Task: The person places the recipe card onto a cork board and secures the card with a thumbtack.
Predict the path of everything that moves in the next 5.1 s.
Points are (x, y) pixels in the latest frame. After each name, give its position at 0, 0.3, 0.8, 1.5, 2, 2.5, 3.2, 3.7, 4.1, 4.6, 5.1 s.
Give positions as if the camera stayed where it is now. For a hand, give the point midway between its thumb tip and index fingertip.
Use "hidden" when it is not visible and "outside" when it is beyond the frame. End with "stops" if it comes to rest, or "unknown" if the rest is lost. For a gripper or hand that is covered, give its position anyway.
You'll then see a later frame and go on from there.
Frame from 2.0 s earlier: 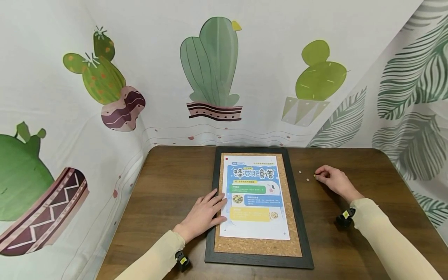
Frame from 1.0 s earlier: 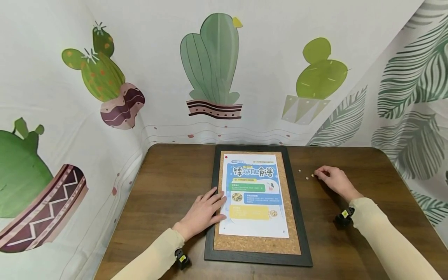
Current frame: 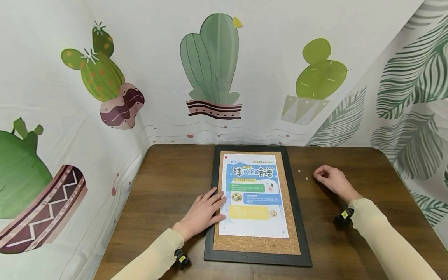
green thumbtack: (314, 176) (316, 177) (311, 174) (311, 173) (309, 169) (288, 160) (272, 158) stops
right hand: (317, 177) (318, 175) (313, 175) (314, 174) (312, 169) (291, 159) (276, 159) stops

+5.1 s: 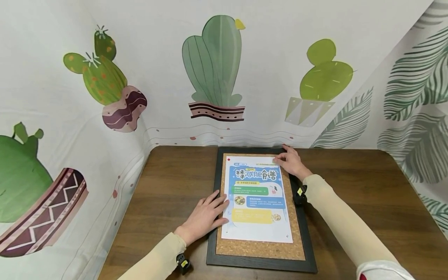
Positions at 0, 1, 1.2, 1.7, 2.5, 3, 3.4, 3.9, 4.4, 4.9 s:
right hand: (277, 161) (277, 160) (277, 160) (277, 160) (279, 159) (279, 162) (279, 163) (279, 164) (293, 160) (309, 168)

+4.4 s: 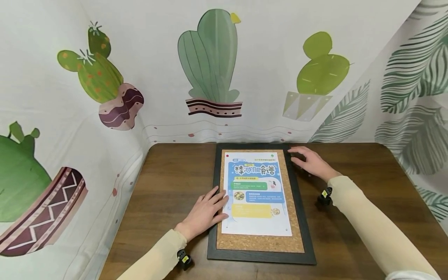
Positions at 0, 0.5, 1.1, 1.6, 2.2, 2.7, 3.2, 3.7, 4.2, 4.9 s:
right hand: (292, 155) (308, 163) (314, 173) (313, 177) (312, 178) (315, 178) (314, 179) (312, 176) stops

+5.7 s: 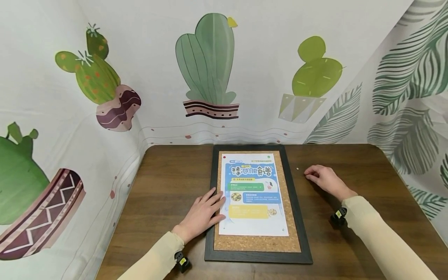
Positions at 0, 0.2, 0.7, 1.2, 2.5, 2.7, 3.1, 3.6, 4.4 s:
purple thumbtack: (305, 174) (304, 175) (305, 176) (305, 180) (288, 221) (286, 226) (284, 231) stops
right hand: (307, 176) (307, 177) (308, 178) (308, 183) (290, 222) (288, 227) stops

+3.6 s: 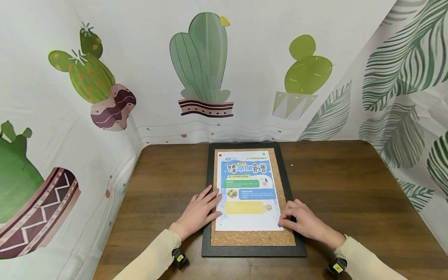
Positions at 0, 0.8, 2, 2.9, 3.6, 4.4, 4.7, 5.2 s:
right hand: (281, 225) (282, 225) (281, 227) (281, 226) (282, 223) (291, 191) (302, 172) (295, 166)

